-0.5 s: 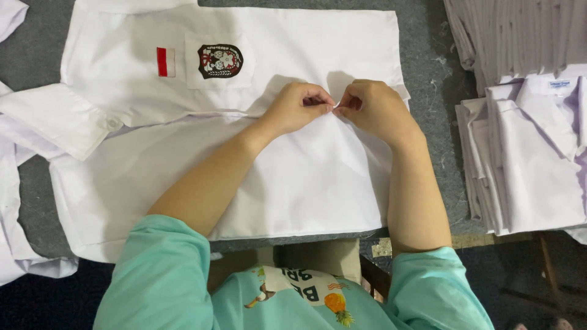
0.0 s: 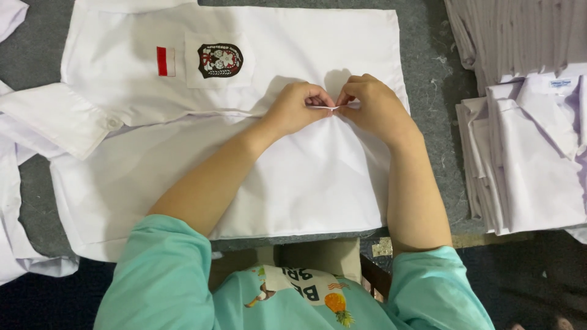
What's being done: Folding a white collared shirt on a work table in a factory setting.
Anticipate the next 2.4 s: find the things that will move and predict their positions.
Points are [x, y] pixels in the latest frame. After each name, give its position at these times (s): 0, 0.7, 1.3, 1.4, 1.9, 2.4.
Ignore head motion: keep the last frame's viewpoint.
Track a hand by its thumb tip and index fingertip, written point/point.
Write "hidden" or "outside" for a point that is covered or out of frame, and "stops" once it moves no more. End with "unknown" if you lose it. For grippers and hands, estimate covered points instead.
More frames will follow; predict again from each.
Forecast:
right hand: [341, 113]/[341, 109] [341, 113]/[344, 111] [340, 107]/[339, 104] [340, 108]/[339, 105] [342, 125]/[341, 117] [402, 125]/[411, 114]

